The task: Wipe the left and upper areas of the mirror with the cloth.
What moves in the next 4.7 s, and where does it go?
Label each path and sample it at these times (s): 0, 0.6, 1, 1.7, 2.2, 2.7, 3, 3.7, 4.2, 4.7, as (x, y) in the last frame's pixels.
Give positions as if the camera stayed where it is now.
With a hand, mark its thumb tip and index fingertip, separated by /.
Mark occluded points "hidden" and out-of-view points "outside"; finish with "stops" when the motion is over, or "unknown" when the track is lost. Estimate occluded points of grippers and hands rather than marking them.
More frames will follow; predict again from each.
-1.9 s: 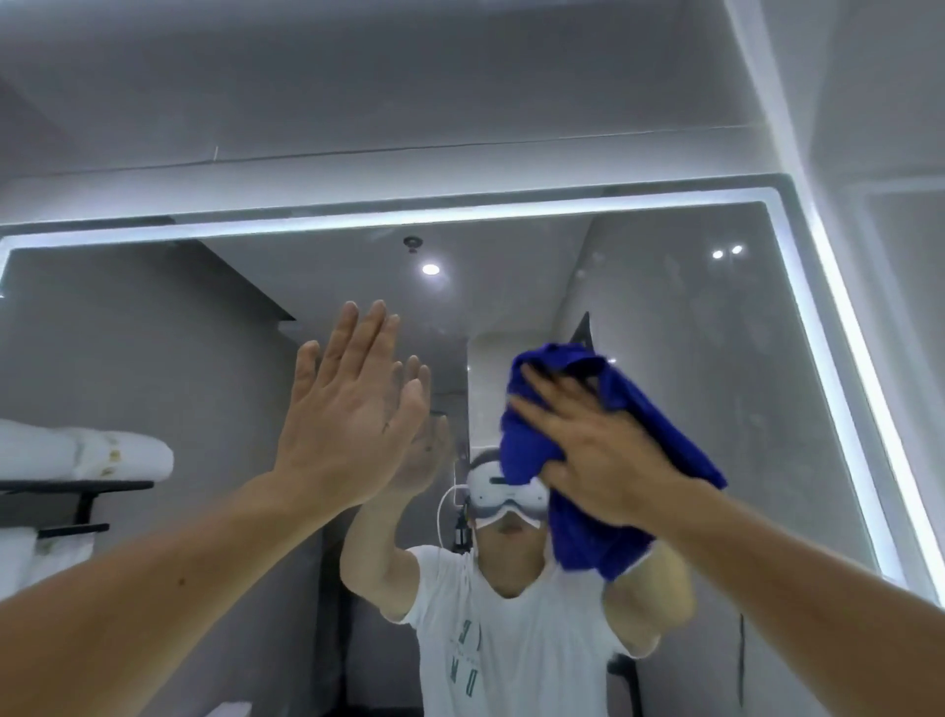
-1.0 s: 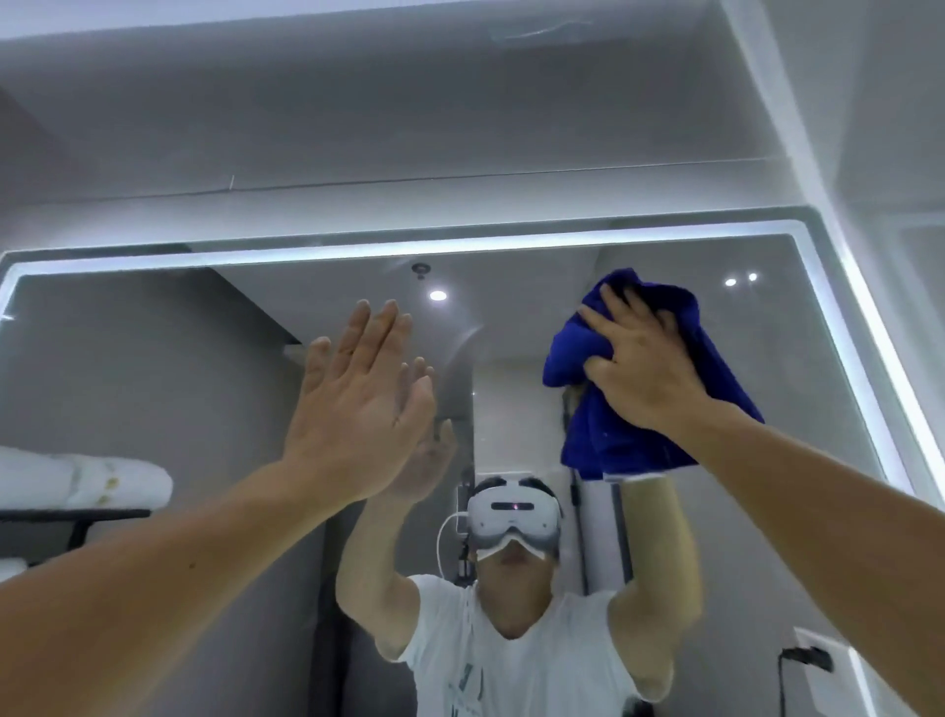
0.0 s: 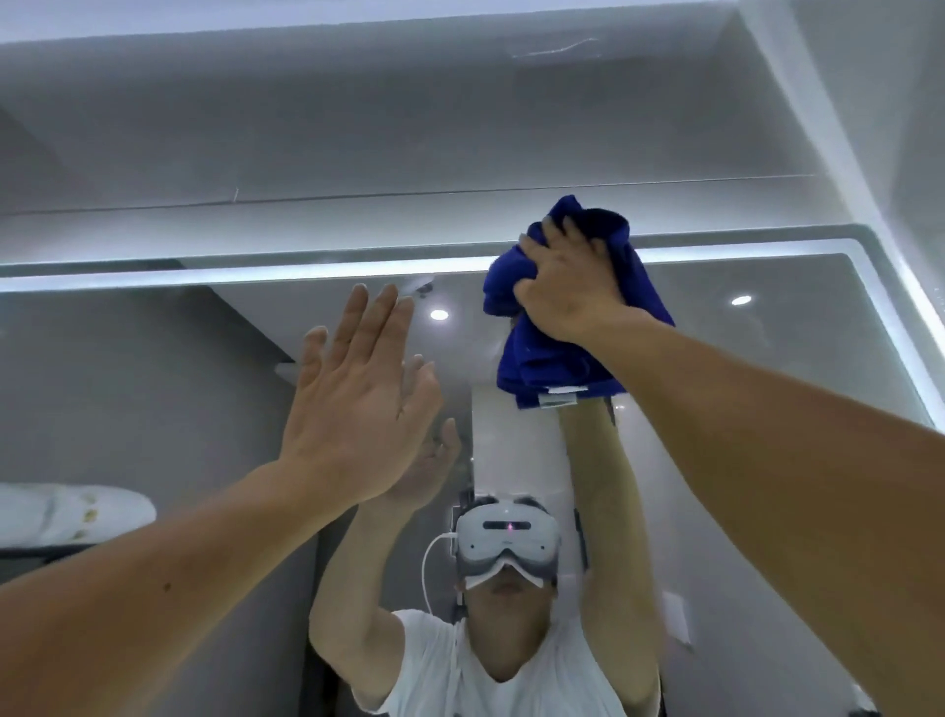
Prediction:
blue cleaning cloth: (573, 308) (635, 328) (444, 362) (599, 526) outside outside outside outside outside outside
left hand: (425, 361)/(403, 286) (387, 356)/(365, 278) (358, 338)/(338, 259) (430, 477)/(411, 389) (477, 623)/(448, 526) outside/(392, 611) outside/(503, 702) outside outside outside
right hand: (525, 277)/(522, 231) (583, 300)/(576, 250) (375, 364)/(343, 326) (523, 535)/(497, 449) outside outside/(554, 697) outside outside outside outside

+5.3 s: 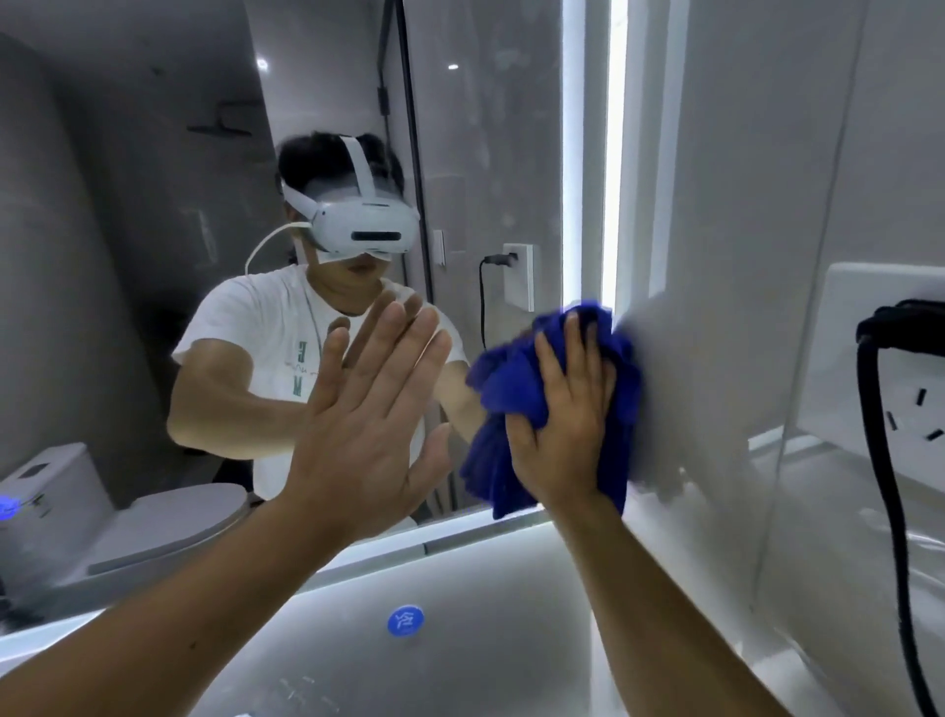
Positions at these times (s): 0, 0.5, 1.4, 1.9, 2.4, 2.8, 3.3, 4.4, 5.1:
blue cleaning cloth: (555, 411) (558, 510) (553, 390) (523, 258) (511, 67) (442, 260) outside outside outside
left hand: (442, 411)/(434, 327) (424, 417)/(418, 329) (385, 347)/(371, 252) (324, 250)/(303, 140) (280, 97)/outside (230, 52)/outside outside outside outside
right hand: (517, 371)/(541, 329) (519, 505)/(529, 454) (516, 362)/(540, 314) (471, 232)/(499, 157) outside (371, 257)/(376, 156) outside outside outside

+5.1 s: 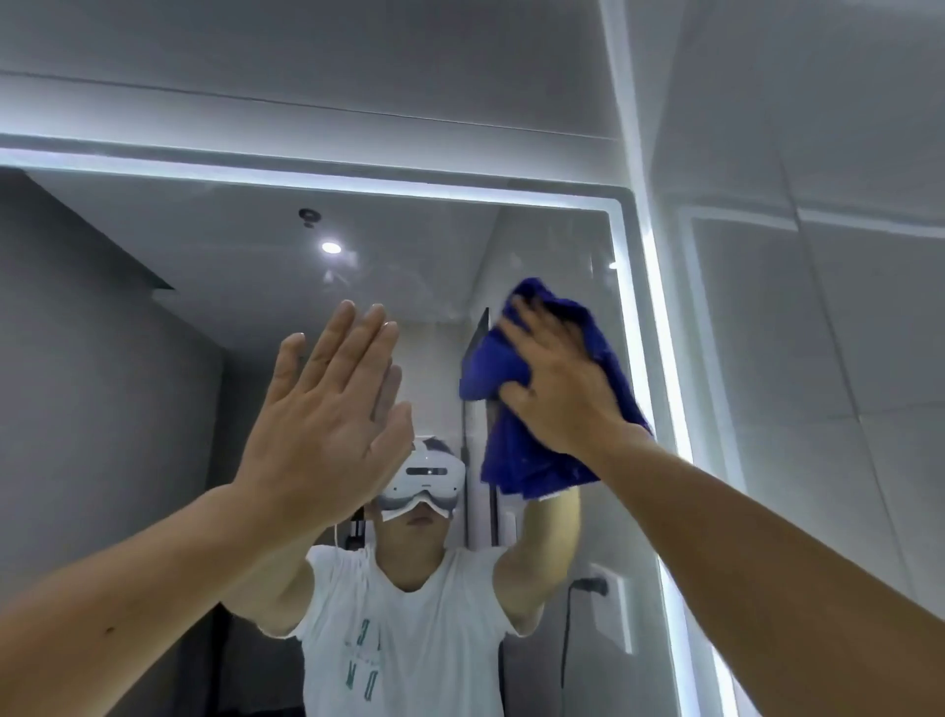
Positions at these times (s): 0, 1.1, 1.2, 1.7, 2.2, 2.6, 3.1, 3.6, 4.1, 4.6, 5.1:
blue cleaning cloth: (549, 392) (490, 378) (455, 393) (461, 357) (454, 437) (379, 313) (429, 299) (390, 363) (574, 328) (606, 283) (577, 249)
left hand: (396, 398)/(384, 332) (324, 393)/(318, 311) (329, 389)/(316, 307) (327, 381)/(321, 297) (257, 336)/(250, 249) (223, 358)/(217, 265) (211, 343)/(206, 248) (283, 300)/(266, 217) (381, 308)/(368, 235) (428, 302)/(413, 228) (404, 292)/(391, 215)
right hand: (505, 379)/(502, 314) (439, 342)/(450, 284) (392, 367)/(398, 296) (415, 321)/(421, 263) (400, 452)/(356, 382) (319, 292)/(317, 228) (381, 262)/(401, 206) (330, 369)/(300, 301) (547, 288)/(585, 243) (584, 243)/(609, 203) (546, 208)/(562, 181)

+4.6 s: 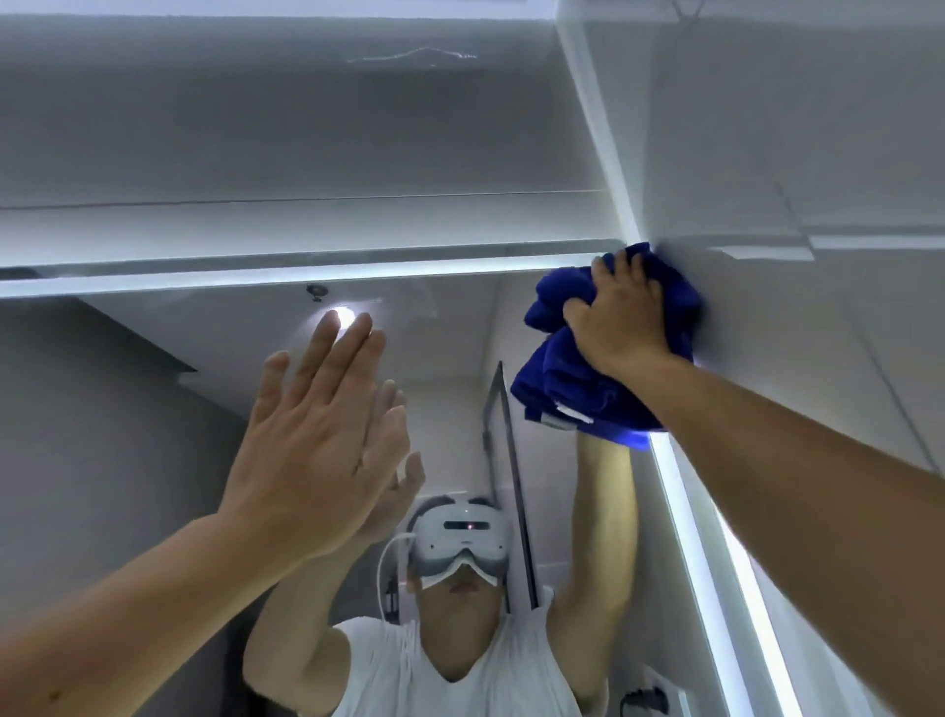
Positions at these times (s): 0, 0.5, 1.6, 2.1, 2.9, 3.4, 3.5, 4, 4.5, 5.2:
blue cleaning cloth: (608, 343) (572, 309) (395, 338) (489, 426) (363, 371) (334, 501) (400, 520) (451, 583) outside outside
left hand: (393, 407)/(376, 322) (362, 401)/(349, 312) (192, 425)/(197, 332) (176, 439)/(176, 339) (140, 357)/(132, 279) (171, 419)/(168, 335) (196, 439)/(189, 351) (266, 616)/(254, 513) outside outside
right hand: (577, 304)/(600, 258) (532, 271)/(547, 241) (318, 328)/(303, 281) (427, 438)/(394, 370) (298, 360)/(284, 311) (251, 542)/(214, 477) (337, 557)/(285, 503) (364, 591)/(370, 502) outside outside

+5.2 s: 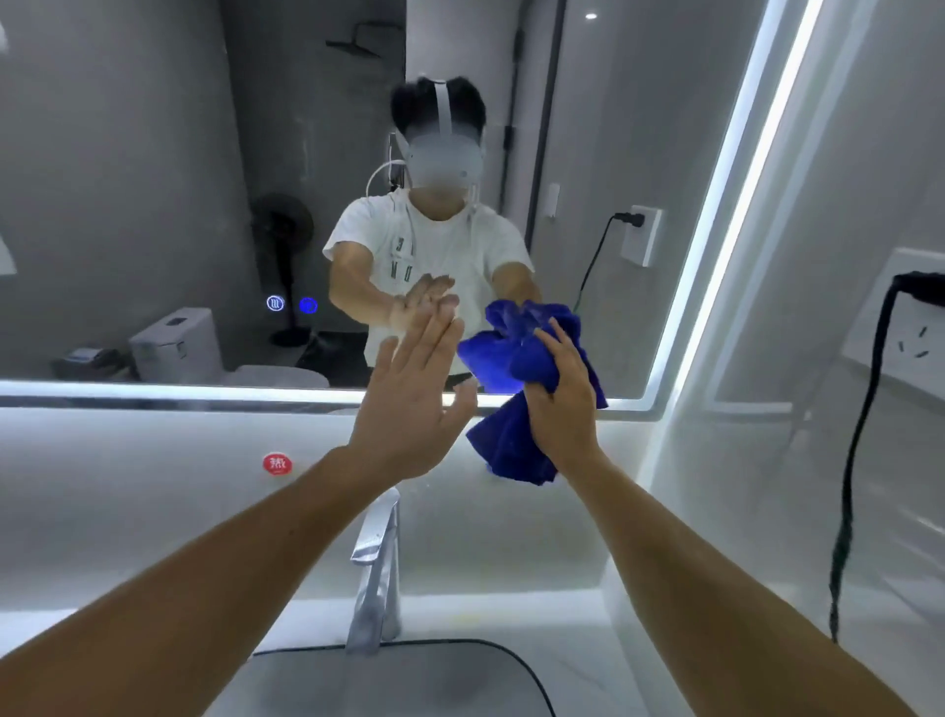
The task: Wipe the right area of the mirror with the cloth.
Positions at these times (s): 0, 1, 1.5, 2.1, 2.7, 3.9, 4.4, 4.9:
blue cleaning cloth: (532, 387) (490, 681) (504, 643) (495, 654) (519, 613) (618, 408) (632, 330) (664, 370)
left hand: (470, 376)/(462, 317) (441, 605)/(449, 575) (471, 623)/(415, 546) (474, 679)/(457, 556) (463, 644)/(444, 629) (619, 408)/(619, 399) (554, 235)/(597, 267) (557, 292)/(561, 227)
right hand: (530, 382)/(534, 333) (540, 628)/(532, 629) (557, 611)/(568, 553) (549, 680)/(544, 579) (549, 584)/(572, 537) (631, 414)/(651, 376) (602, 330)/(651, 313) (628, 374)/(681, 353)

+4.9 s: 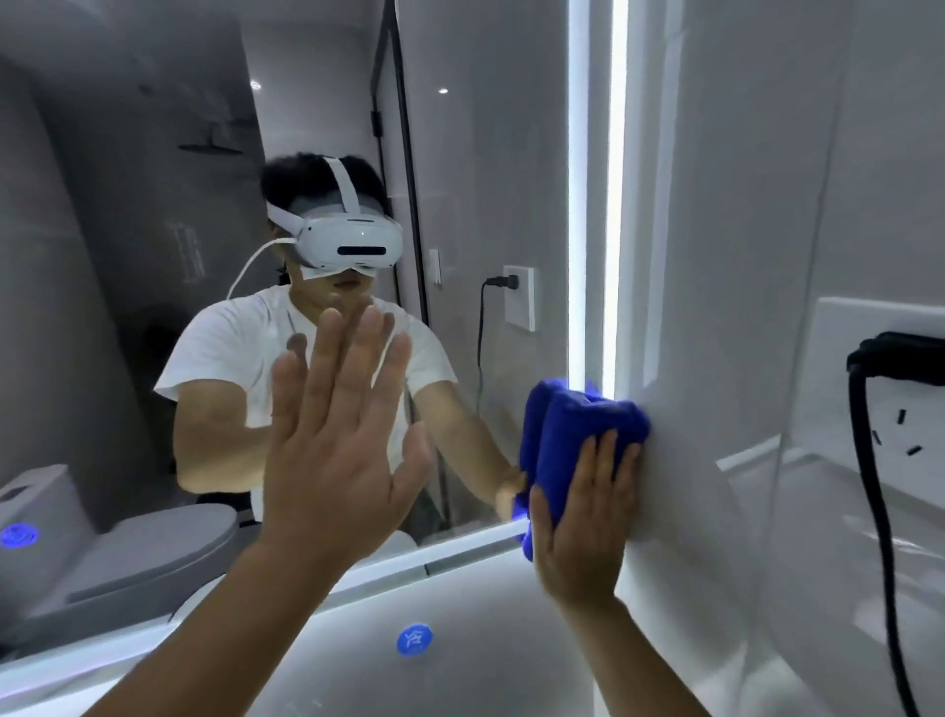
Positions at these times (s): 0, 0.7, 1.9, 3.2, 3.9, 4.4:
blue cleaning cloth: (583, 466) (579, 463) (407, 522) (408, 427) (450, 315) (465, 129)
left hand: (407, 417)/(390, 330) (399, 414)/(378, 327) (360, 420)/(334, 334) (334, 364)/(303, 272) (299, 279)/(255, 167) (248, 168)/(204, 40)
right hand: (542, 480)/(596, 439) (543, 468)/(590, 426) (374, 584)/(367, 526) (370, 476)/(377, 409) (401, 347)/(432, 268) (417, 146)/(483, 38)

